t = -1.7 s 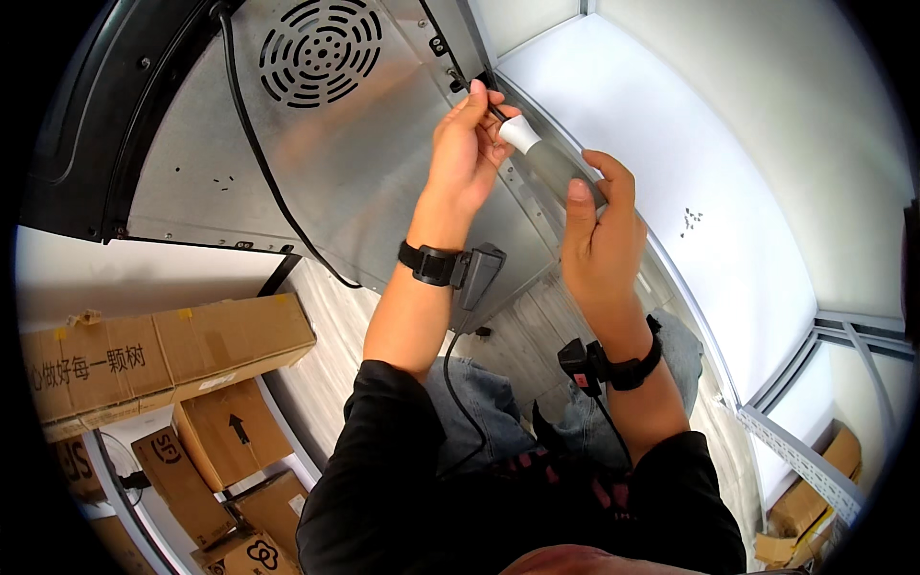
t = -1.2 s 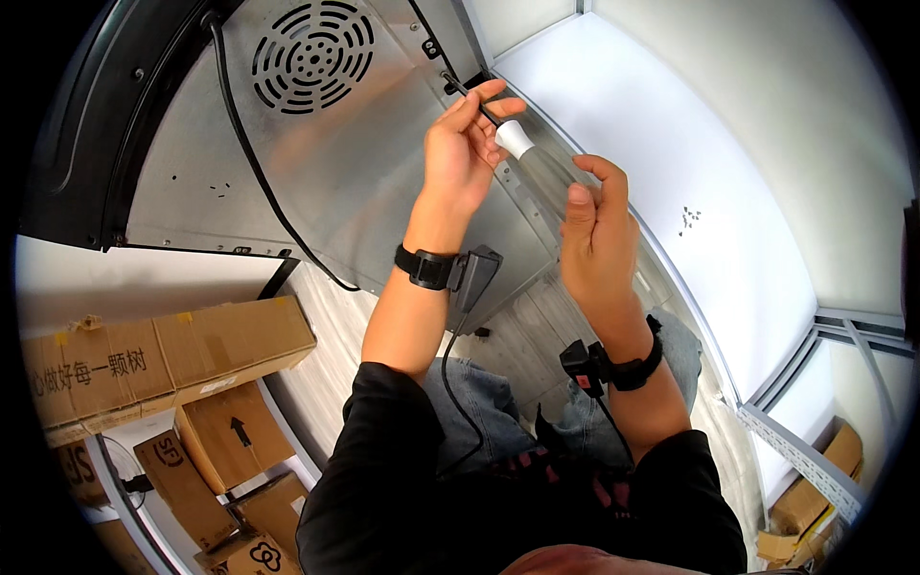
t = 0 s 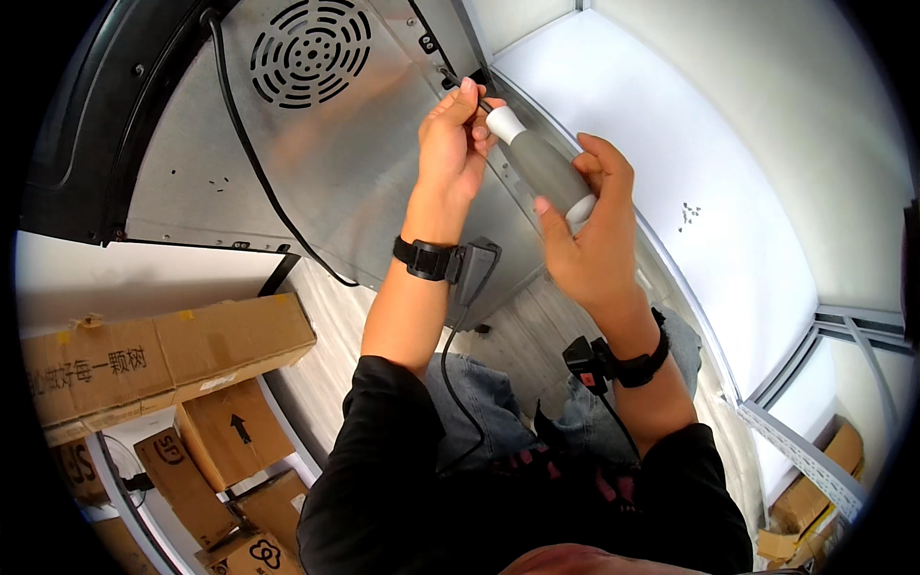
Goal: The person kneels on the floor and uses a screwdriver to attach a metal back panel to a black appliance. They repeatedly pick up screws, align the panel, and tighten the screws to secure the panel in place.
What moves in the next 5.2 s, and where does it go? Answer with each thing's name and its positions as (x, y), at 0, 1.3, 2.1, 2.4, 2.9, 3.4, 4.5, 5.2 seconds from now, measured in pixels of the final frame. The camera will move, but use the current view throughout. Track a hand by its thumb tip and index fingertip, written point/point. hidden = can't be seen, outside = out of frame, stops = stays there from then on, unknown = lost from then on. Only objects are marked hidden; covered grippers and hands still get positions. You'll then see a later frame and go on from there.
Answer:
gray and white screwdriver: (519, 139) (522, 146) (759, 191) (759, 187) (742, 173) (592, 201) (559, 211) (553, 203)
small metal screw: hidden hidden hidden hidden hidden hidden (447, 157) (476, 126)
left hand: (462, 82)/(485, 86) (473, 79)/(474, 109) (663, 194)/(661, 195) (672, 234)/(671, 224) (652, 216)/(650, 214) (452, 149)/(467, 150) (436, 152)/(449, 155) (468, 126)/(483, 129)
right hand: (543, 180)/(584, 143) (540, 186)/(572, 177) (751, 206)/(752, 196) (752, 201)/(756, 192) (731, 189)/(739, 180) (604, 230)/(603, 198) (574, 235)/(573, 202) (558, 231)/(568, 204)

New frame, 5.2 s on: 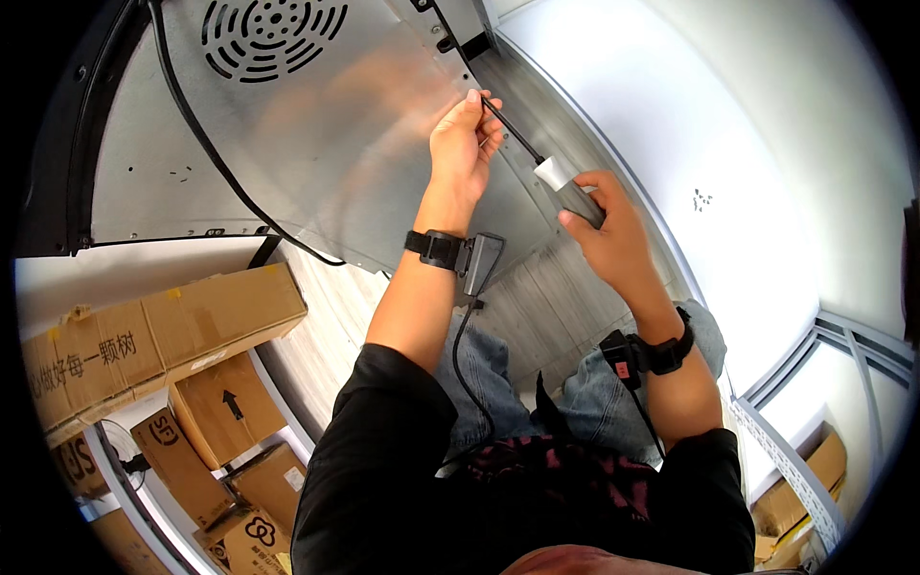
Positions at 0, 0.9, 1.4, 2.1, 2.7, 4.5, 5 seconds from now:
gray and white screwdriver: (562, 184) (546, 161) (551, 146) (548, 149) (534, 152) stops
small metal screw: (479, 93) (464, 75) stops
left hand: (470, 93)/(487, 96) (462, 83)/(476, 83) (462, 84)/(474, 85) (467, 87)/(482, 86) (479, 96)/(502, 98) (492, 93)/(506, 99) (485, 96)/(500, 105)
right hand: (566, 216)/(579, 186) (549, 192)/(563, 166) (569, 182)/(601, 144) (565, 189)/(590, 160) (544, 188)/(574, 166) (548, 178)/(583, 159) (565, 167)/(559, 205)

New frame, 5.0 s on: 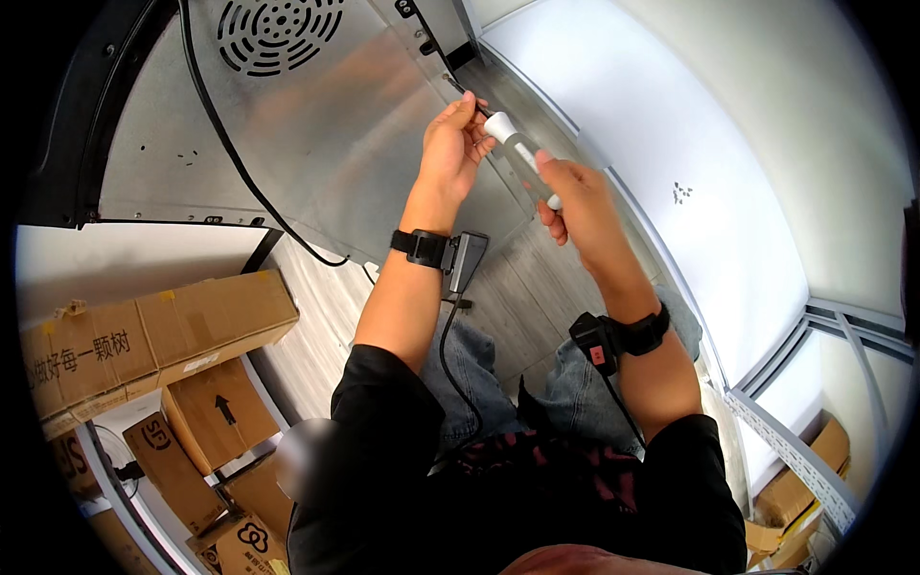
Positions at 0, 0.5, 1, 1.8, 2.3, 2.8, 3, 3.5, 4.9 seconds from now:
gray and white screwdriver: (512, 138) (618, 152) (760, 181) (707, 163) (569, 193) (535, 215) (523, 223) (426, 308) (383, 310)
small metal screw: hidden hidden hidden (637, 185) (445, 199) (418, 240) (408, 253) (335, 319) (327, 237)
left hand: (469, 94)/(483, 103) (563, 101)/(576, 98) (659, 202)/(658, 193) (632, 180)/(633, 177) (437, 201)/(444, 192) (410, 241)/(413, 233) (400, 257)/(403, 248) (331, 320)/(333, 314) (319, 235)/(336, 226)
right hand: (541, 153)/(538, 190) (632, 182)/(635, 175) (760, 200)/(756, 198) (715, 189)/(717, 178) (600, 204)/(587, 180) (562, 221)/(547, 200) (552, 229)/(537, 211) (449, 309)/(442, 292) (388, 339)/(403, 313)

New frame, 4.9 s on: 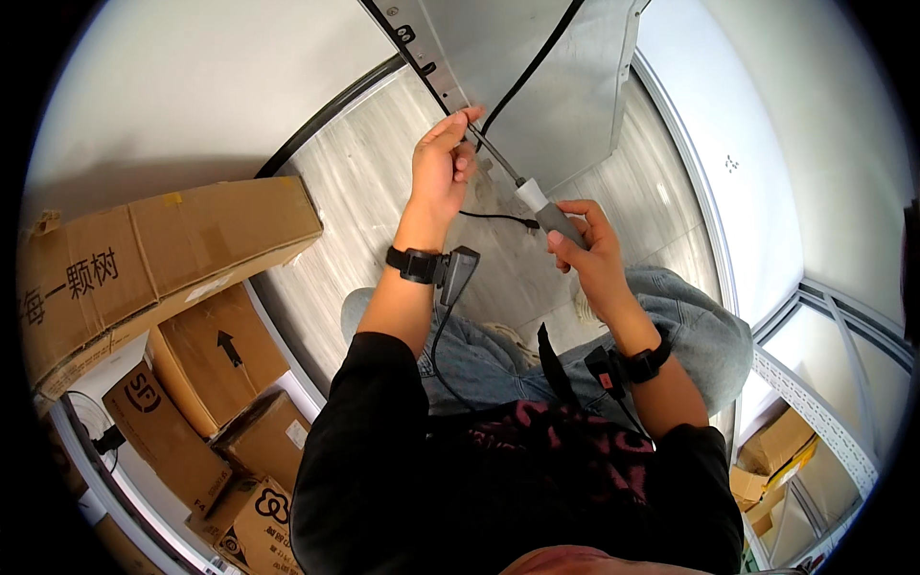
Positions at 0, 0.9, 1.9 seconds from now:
gray and white screwdriver: (539, 204) (511, 186) (500, 179)
small metal screw: (464, 119) (445, 91) (440, 90)
left hand: (458, 115)/(477, 110) (447, 93)/(462, 85) (437, 96)/(456, 87)
right hand: (551, 234)/(556, 210) (518, 214)/(525, 197) (502, 222)/(524, 194)

